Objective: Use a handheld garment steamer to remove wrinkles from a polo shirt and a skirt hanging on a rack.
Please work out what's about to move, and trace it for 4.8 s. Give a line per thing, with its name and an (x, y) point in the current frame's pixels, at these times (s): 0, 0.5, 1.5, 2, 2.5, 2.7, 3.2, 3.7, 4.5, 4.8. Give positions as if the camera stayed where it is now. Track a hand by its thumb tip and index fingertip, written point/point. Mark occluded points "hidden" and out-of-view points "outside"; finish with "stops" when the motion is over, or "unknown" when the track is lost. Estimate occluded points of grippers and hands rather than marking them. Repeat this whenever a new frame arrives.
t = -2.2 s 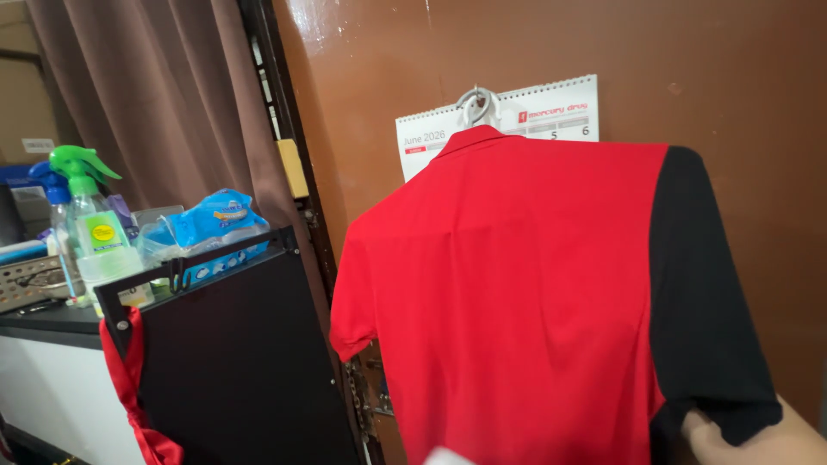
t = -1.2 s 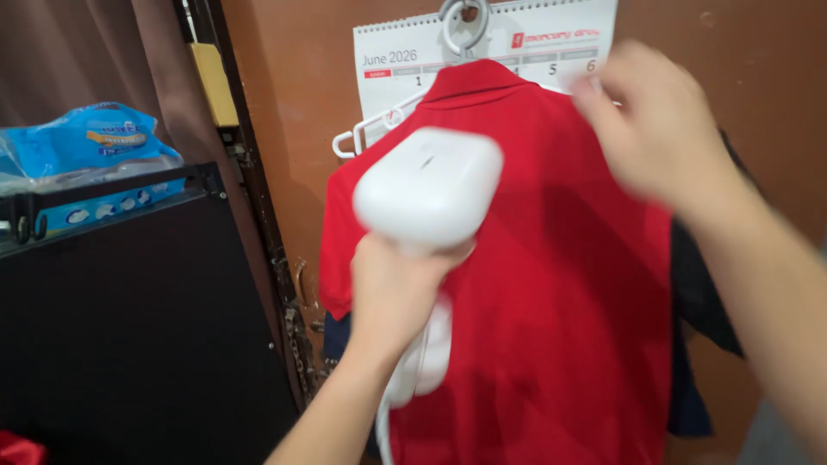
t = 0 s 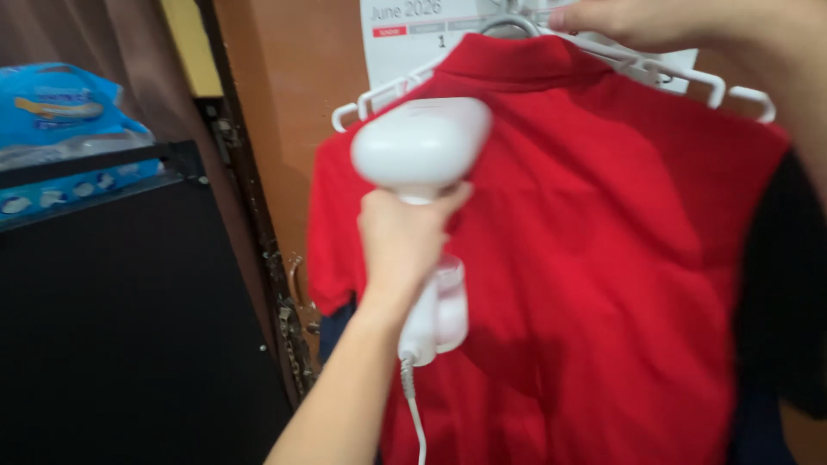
white handheld garment steamer: (419, 152) (375, 160) (511, 336) (581, 454) outside outside outside outside outside outside
red polo shirt with a black sleeve on a hanger: (556, 265) (542, 252) (611, 319) (572, 310) (562, 338) (552, 324) (542, 328) (569, 302) (603, 291) (583, 303)
left hand: (471, 190)/(451, 194) (435, 195)/(413, 187) (532, 395)/(522, 392) outside outside outside outside outside outside outside
right hand: (560, 26)/(580, 48) (620, 38)/(636, 60) outside outside outside outside outside outside outside outside

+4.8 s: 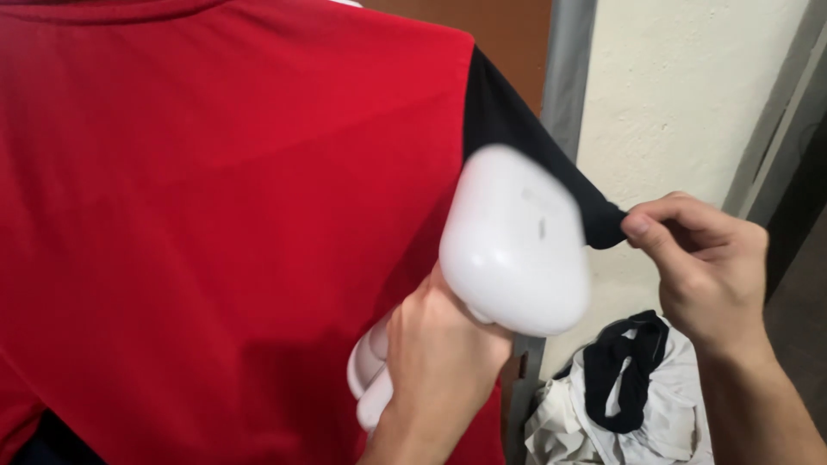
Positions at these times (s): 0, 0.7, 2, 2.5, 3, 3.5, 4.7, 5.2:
white handheld garment steamer: (514, 248) (490, 225) (539, 287) (401, 278) (373, 376) (353, 447) (376, 355) (283, 367)
red polo shirt with a black sleeve on a hanger: (239, 265) (235, 255) hidden hidden (251, 272) (193, 286) hidden hidden
left hand: (503, 296)/(479, 279) (489, 279)/(468, 264) (519, 330)/(492, 301) (404, 325)/(388, 314) unknown
right hand: (635, 222)/(630, 223) (697, 246)/(692, 254) unknown

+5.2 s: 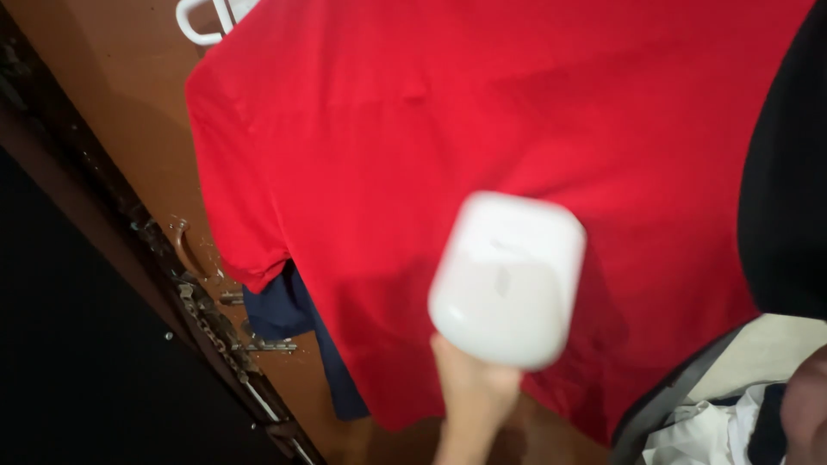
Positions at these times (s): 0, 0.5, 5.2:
white handheld garment steamer: (505, 287) (493, 373) (461, 242)
red polo shirt with a black sleeve on a hanger: hidden (520, 207) (560, 181)
left hand: (522, 327)/(519, 299) (509, 384)/(494, 354) (482, 279)/(473, 266)

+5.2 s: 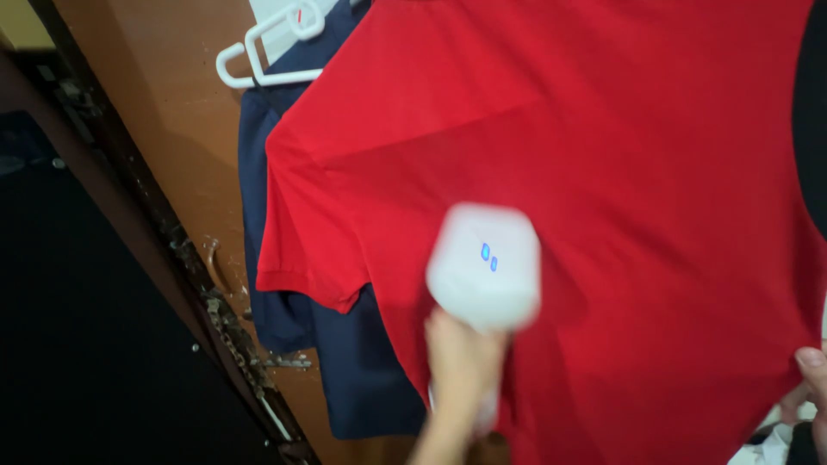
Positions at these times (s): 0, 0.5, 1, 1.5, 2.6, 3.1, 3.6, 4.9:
white handheld garment steamer: (483, 271) (500, 176) (449, 115) (418, 57) (567, 345) (544, 454) (607, 454) (581, 454)
red polo shirt with a black sleeve on a hanger: (581, 213) (555, 240) (514, 229) (500, 207) (491, 224) (467, 223) stops
left hand: (505, 307)/(496, 295) (541, 221)/(524, 217) (468, 179)/(457, 183) (461, 117)/(415, 103) (571, 380)/(556, 361) outside outside outside/(561, 463)
right hand: (791, 351)/(776, 356) (687, 341)/(688, 347) (674, 328)/(678, 337) (658, 326)/(653, 336) (614, 453)/(613, 440) outside outside outside

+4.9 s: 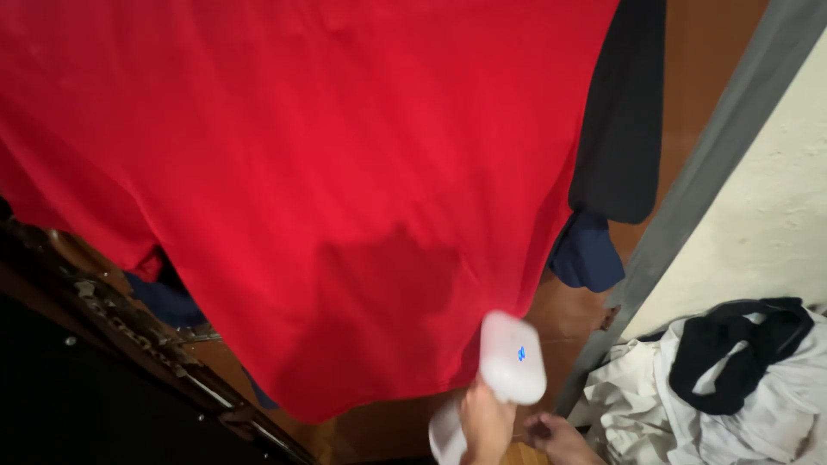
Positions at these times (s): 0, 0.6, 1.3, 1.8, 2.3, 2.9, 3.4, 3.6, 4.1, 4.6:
white handheld garment steamer: (512, 362) (450, 310) (355, 305) (262, 281) (380, 351) (403, 378) (323, 335) (349, 343) (410, 381) (352, 297)
red polo shirt with a black sleeve on a hanger: (362, 149) (362, 149) (349, 146) (413, 142) (453, 133) (461, 133) (417, 132) (411, 132) (378, 137) (378, 137)
left hand: (513, 391)/(494, 371) (465, 336)/(456, 329) (374, 324)/(370, 312) (294, 298)/(287, 274) (391, 368)/(377, 349) (413, 392)/(406, 384) (363, 372)/(349, 359) (362, 356)/(351, 338) (428, 413)/(416, 403) (374, 314)/(358, 288)
right hand: (527, 436)/(525, 426) (524, 370)/(528, 341) (520, 323)/(520, 335) (604, 308)/(608, 317) (675, 278)/(662, 277) (664, 288)/(661, 297) (636, 302)/(633, 304) (587, 306)/(588, 302) (461, 370)/(460, 343) (473, 334)/(471, 308)

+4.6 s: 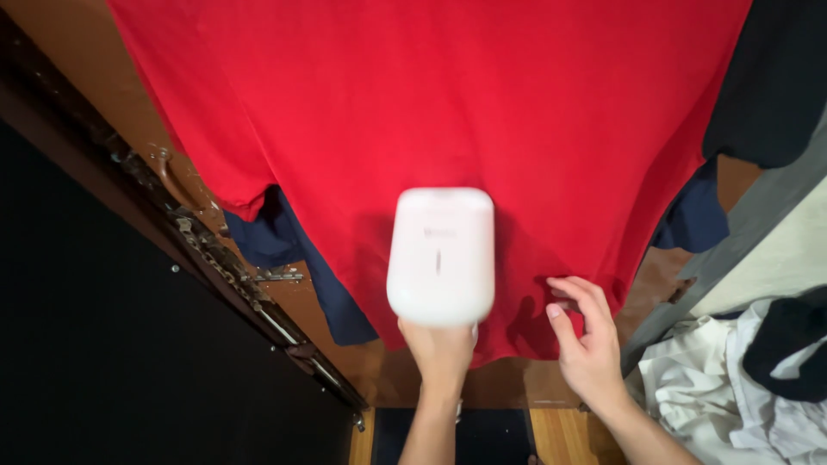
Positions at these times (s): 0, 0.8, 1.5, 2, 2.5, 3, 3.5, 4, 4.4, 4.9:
white handheld garment steamer: (441, 261) (467, 256) (532, 270) (558, 321) (599, 295) (635, 361) (607, 314) (467, 282) (469, 234) (451, 342)
red polo shirt with a black sleeve on a hanger: (465, 103) (465, 103) (465, 103) (465, 103) (465, 103) (465, 103) (465, 103) (451, 103) (438, 111) (438, 111)
left hand: (462, 279)/(445, 254) (479, 280)/(469, 265) (546, 294)/(531, 283) (569, 345)/(553, 333) (598, 320)/(586, 313) (628, 381)/(613, 360) (611, 344)/(590, 323) (489, 295)/(470, 277) (479, 260)/(467, 251) (467, 363)/(448, 366)
right hand: (552, 309)/(552, 283) (534, 344)/(598, 293) (622, 301)/(683, 257) (613, 366)/(615, 338) (674, 380)/(676, 369) (797, 365)/(783, 351) (681, 294)/(683, 285) (609, 246)/(583, 203) (544, 440)/(515, 431) (499, 299)/(506, 293)

